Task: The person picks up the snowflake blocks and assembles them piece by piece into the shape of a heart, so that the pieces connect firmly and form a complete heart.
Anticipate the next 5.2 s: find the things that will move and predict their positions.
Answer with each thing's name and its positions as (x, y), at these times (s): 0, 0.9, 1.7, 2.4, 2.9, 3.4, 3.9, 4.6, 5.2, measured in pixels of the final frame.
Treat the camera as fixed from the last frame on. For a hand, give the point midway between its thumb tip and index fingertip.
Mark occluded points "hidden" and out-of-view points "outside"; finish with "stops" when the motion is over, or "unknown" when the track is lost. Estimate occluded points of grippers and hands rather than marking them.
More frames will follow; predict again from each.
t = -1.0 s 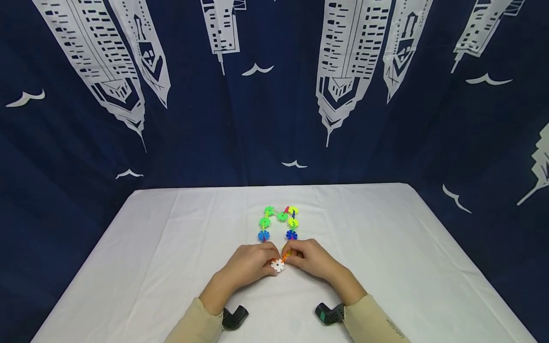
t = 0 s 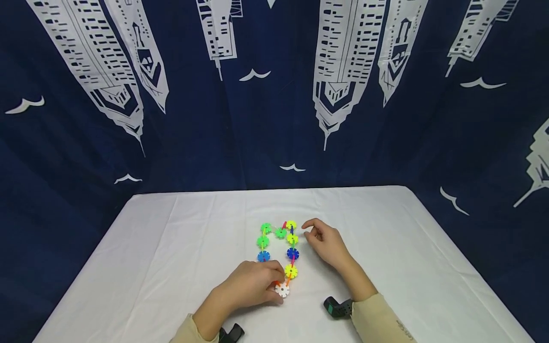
multicolored snowflake block heart: (279, 257) (279, 259) (283, 260) (288, 251) (290, 249) (289, 249) (289, 249) (287, 253) (286, 253)
left hand: (289, 290) (289, 236) (288, 227) (290, 221) stops
right hand: (309, 232) (296, 228) (292, 223) (296, 209) (299, 207) (299, 206) (300, 206) (295, 212) (294, 210)

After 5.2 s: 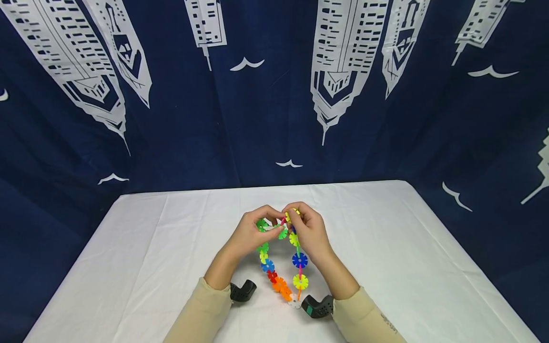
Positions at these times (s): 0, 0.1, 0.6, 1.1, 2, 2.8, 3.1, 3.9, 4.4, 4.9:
multicolored snowflake block heart: (284, 257) (283, 258) (286, 258) (286, 260) (297, 265) (294, 280) (293, 279) (292, 281) (291, 276) (291, 277)
left hand: (290, 224) (290, 224) (292, 226) (294, 227) (299, 238) (301, 238) (301, 238) (302, 240) (298, 232) (302, 235)
right hand: (292, 211) (293, 210) (292, 209) (297, 210) (300, 214) (301, 215) (300, 217) (302, 219) (302, 208) (305, 213)

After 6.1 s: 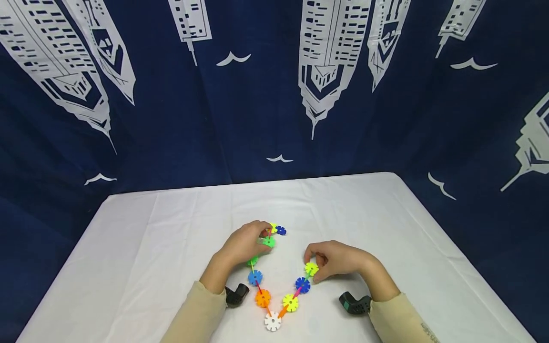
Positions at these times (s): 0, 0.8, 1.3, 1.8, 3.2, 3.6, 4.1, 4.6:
multicolored snowflake block heart: (279, 277) (272, 269) (280, 259) (295, 250) (302, 241) stops
left hand: (278, 239) (281, 227) (273, 221) (278, 216) (298, 224) stops
right hand: (316, 271) (295, 248) (297, 235) (312, 217) (311, 220) stops

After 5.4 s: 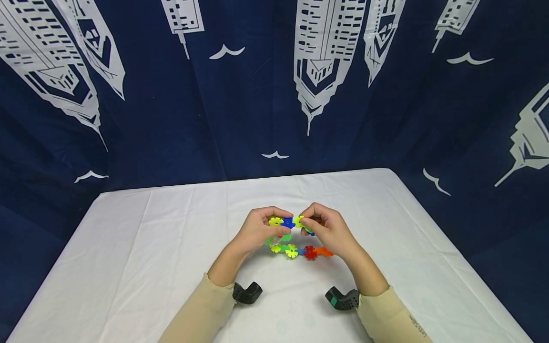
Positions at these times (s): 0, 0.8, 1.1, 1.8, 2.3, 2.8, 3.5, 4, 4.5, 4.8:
multicolored snowflake block heart: (298, 238) (293, 240) (290, 237) (275, 243) (266, 251) stops
left hand: (297, 224) (291, 217) (269, 202) (256, 226) (250, 230) (249, 228) (261, 217) (267, 227) (260, 223) (262, 223)
right hand: (306, 222) (302, 216) (305, 210) (296, 217) (297, 231) (296, 230) (278, 223) (275, 227) (279, 226) (273, 232)

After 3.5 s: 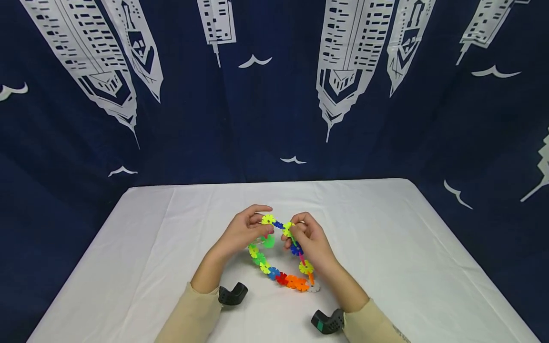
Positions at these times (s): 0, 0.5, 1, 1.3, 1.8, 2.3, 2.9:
left hand: (279, 218) (285, 228) (279, 223) (281, 224) (280, 224) (282, 229) (284, 232)

